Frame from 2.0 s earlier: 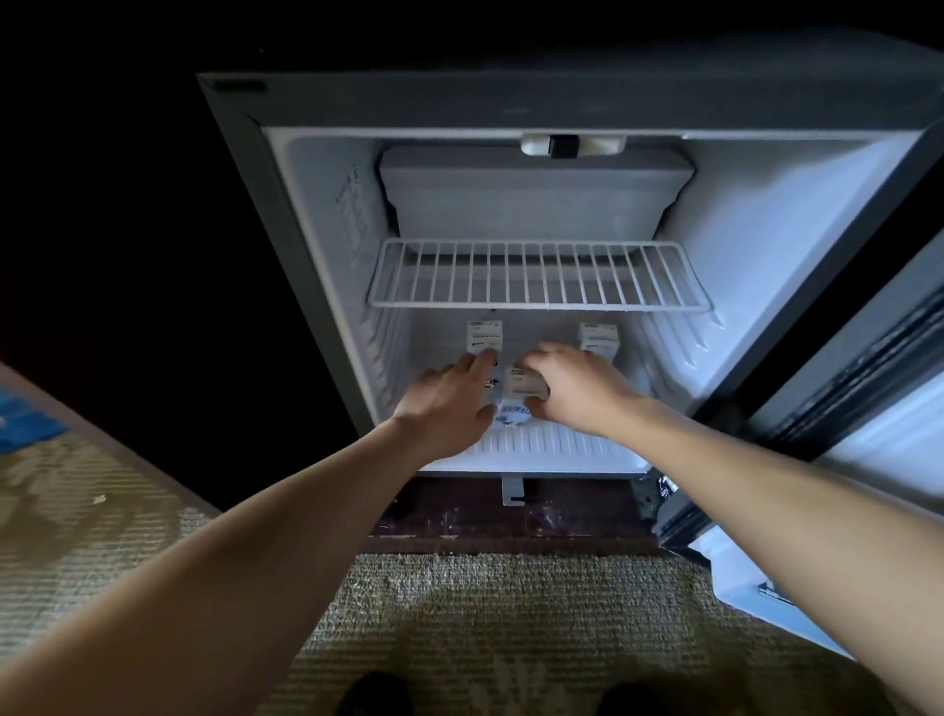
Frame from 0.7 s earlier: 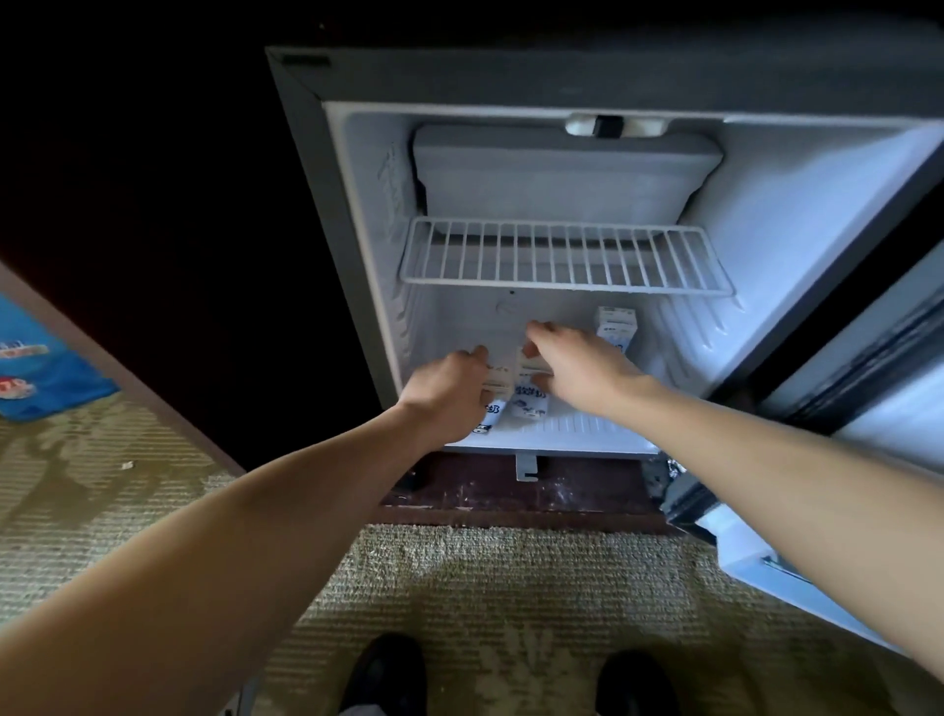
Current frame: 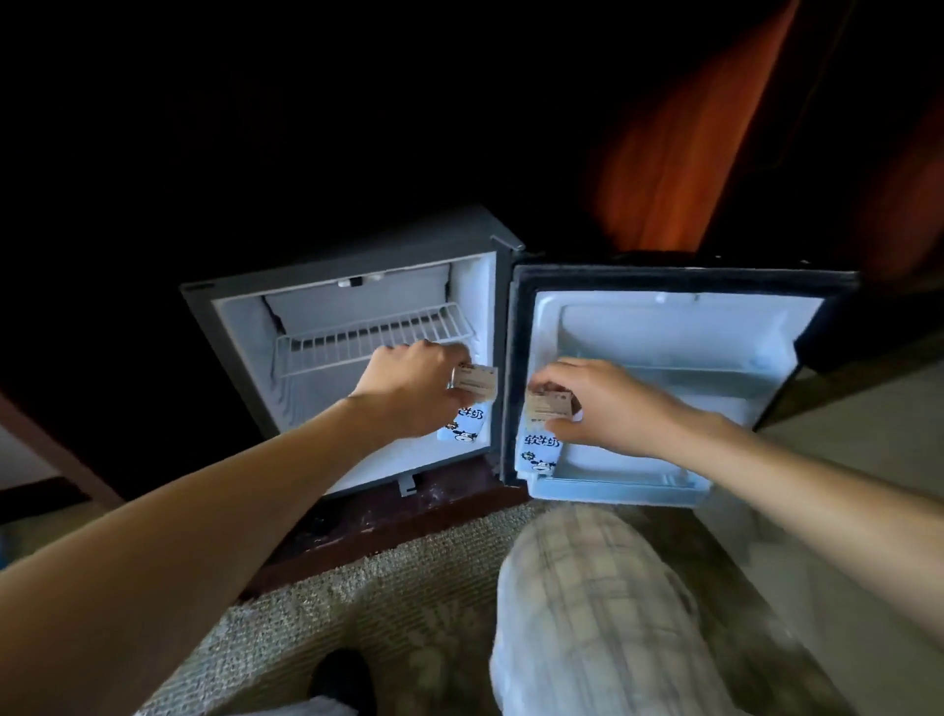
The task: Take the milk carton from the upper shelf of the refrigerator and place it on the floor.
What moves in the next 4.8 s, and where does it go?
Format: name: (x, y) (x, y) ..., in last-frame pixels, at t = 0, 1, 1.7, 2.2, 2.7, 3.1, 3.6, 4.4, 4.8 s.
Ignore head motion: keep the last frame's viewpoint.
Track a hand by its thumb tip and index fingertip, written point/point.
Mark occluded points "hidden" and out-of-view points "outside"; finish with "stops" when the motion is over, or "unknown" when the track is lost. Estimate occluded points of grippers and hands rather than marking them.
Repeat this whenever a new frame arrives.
small milk carton: (470, 402) (772, 614) (697, 692) (692, 700) stops
small milk carton: (543, 431) (866, 668) outside outside stops
left hand: (472, 388)/(465, 369) (769, 608)/(772, 579) (698, 694)/(689, 664) (688, 698)/(681, 679) (731, 692)/(732, 632) (729, 603)/(740, 544) (624, 425)/(634, 369) (415, 418)/(421, 378) (404, 414)/(408, 384)
right hand: (546, 424)/(531, 387) (869, 674)/(865, 628) outside/(785, 699) outside/(779, 710) outside/(805, 683) (801, 618)/(790, 577) (669, 437)/(653, 399) (447, 407)/(435, 367) (439, 407)/(432, 372)

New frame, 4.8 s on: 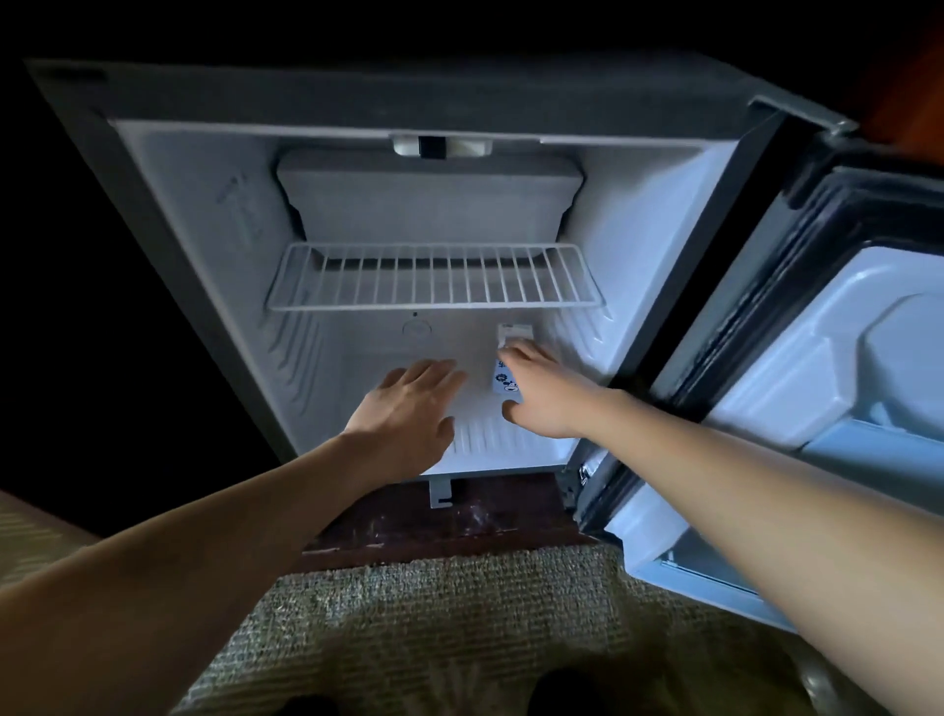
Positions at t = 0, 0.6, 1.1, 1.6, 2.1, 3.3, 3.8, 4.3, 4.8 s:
small milk carton: (510, 359) (502, 373) (490, 403) (613, 379) outside outside outside outside outside
left hand: (453, 410)/(467, 363) (451, 425)/(461, 393) (459, 443)/(454, 388) (586, 436)/(545, 399) outside outside outside outside outside
right hand: (505, 405)/(502, 349) (521, 388)/(514, 348) (503, 391)/(510, 375) (646, 387)/(633, 331) unknown

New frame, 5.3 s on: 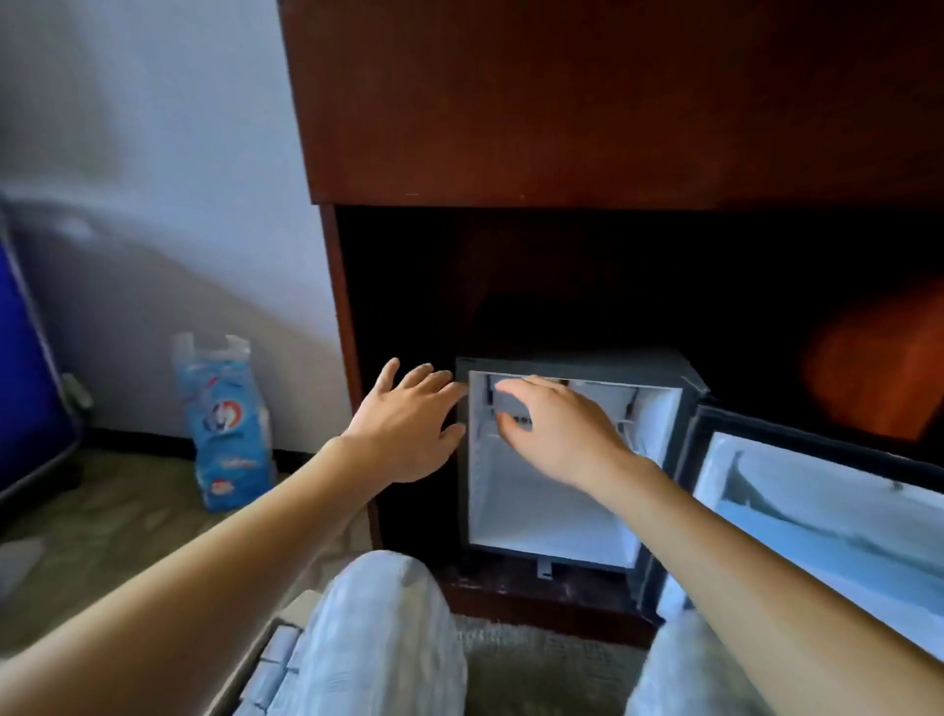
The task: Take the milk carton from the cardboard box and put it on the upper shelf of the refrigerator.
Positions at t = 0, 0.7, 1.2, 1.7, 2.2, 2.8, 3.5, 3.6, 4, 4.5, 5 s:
small milk carton: hidden outside outside outside outside outside outside (181, 674) (316, 520) (462, 456) (507, 430)
small milk carton: hidden outside outside outside outside outside (206, 687) (249, 622) (371, 482) (514, 444) (541, 428)
left hand: (467, 417)/(469, 371) (141, 672)/(149, 627) outside outside outside outside outside/(170, 683) (197, 673)/(206, 627) (327, 513)/(337, 479) (469, 456)/(473, 430) (503, 440)/(507, 417)
right hand: (499, 408)/(496, 375) (177, 597)/(168, 575) outside outside outside outside (232, 666)/(210, 647) (271, 608)/(250, 592) (392, 471)/(376, 452) (520, 440)/(514, 419) (553, 441)/(544, 416)

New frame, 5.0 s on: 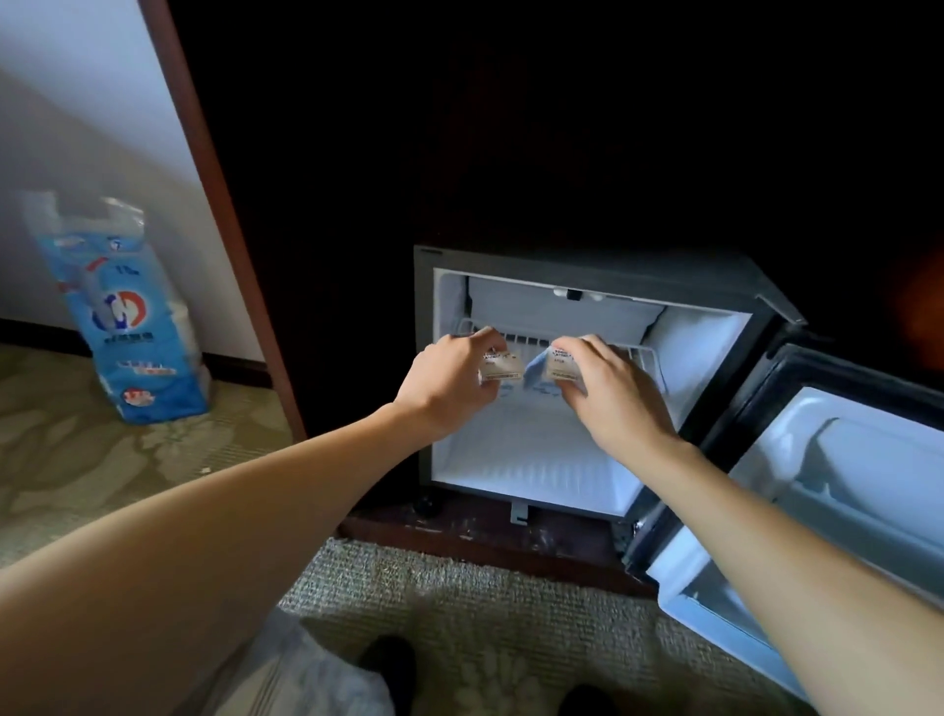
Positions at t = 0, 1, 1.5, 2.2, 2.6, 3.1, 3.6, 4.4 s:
small milk carton: (501, 369) (515, 331) (513, 326) (514, 313) stops
small milk carton: (555, 369) (549, 344) (544, 328) (546, 316) stops
left hand: (494, 378)/(502, 344) (504, 335)/(495, 304) (496, 348)/(498, 311) (504, 340)/(499, 323) (504, 335)/(495, 320) (505, 352)/(483, 307) (469, 409)/(477, 359) (14, 641)/(48, 556)
right hand: (565, 384)/(557, 347) (543, 358)/(560, 331) (547, 349)/(550, 328) (547, 334)/(549, 323) (544, 333)/(550, 317) (544, 357)/(558, 342) (493, 398)/(508, 366) (20, 580)/(58, 508)

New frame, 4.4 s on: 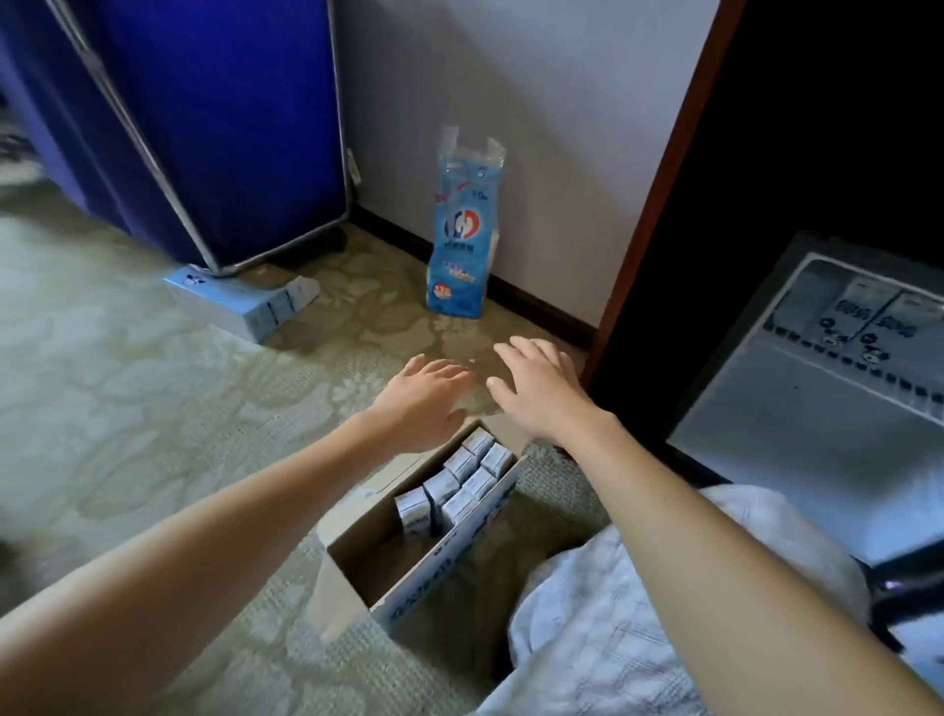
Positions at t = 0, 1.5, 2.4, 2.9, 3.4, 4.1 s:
small milk carton: (413, 511) (451, 459) (475, 465) (473, 469) (538, 408) (911, 388)
small milk carton: (459, 506) (459, 506) (452, 515) (434, 514) (471, 421) (791, 363)
left hand: (470, 406)/(485, 369) (445, 465)/(438, 430) (453, 520)/(457, 490) (437, 532)/(437, 497) (475, 415)/(477, 379) (790, 362)/(811, 323)
right hand: (490, 374)/(498, 342) (465, 471)/(450, 449) (484, 457)/(484, 443) (472, 462)/(478, 447) (531, 398)/(538, 389) (874, 386)/(883, 373)

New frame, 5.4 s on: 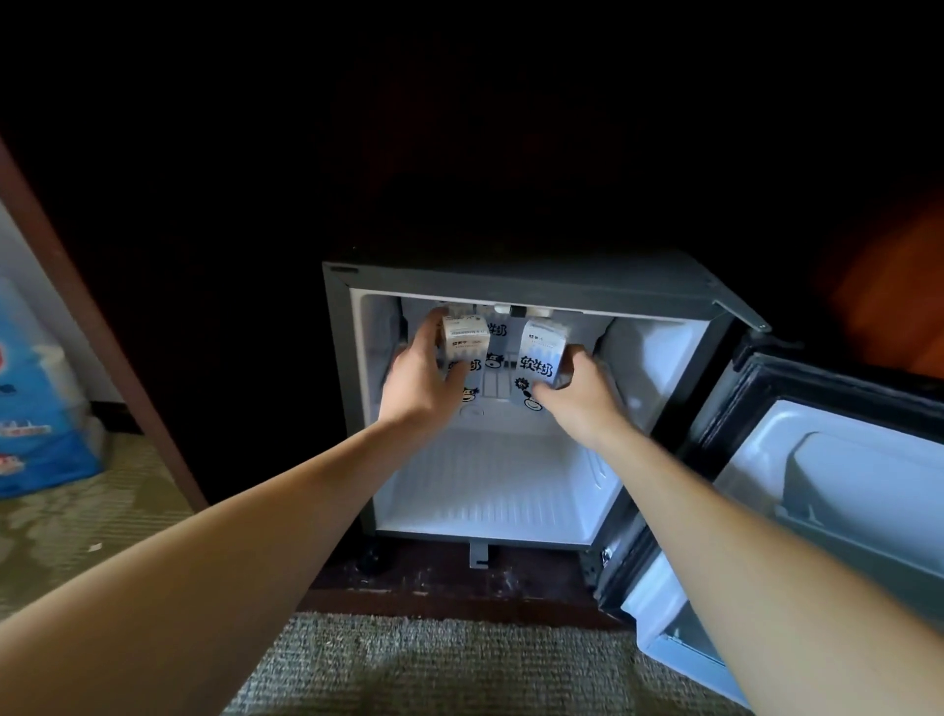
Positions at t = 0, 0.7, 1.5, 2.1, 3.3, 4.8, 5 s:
small milk carton: (540, 362) (531, 341) (530, 339) (530, 339) (530, 339) (530, 339) hidden
small milk carton: (466, 356) (467, 352) (503, 357) (562, 359) (567, 343) (508, 460) hidden
left hand: (459, 364)/(449, 312) (455, 364)/(452, 323) (487, 373)/(497, 329) (498, 401)/(525, 379) (482, 424)/(512, 385) outside outside
right hand: (537, 383)/(551, 371) (537, 354)/(536, 347) (527, 383)/(532, 364) (564, 372)/(564, 368) (572, 370)/(575, 368) outside outside

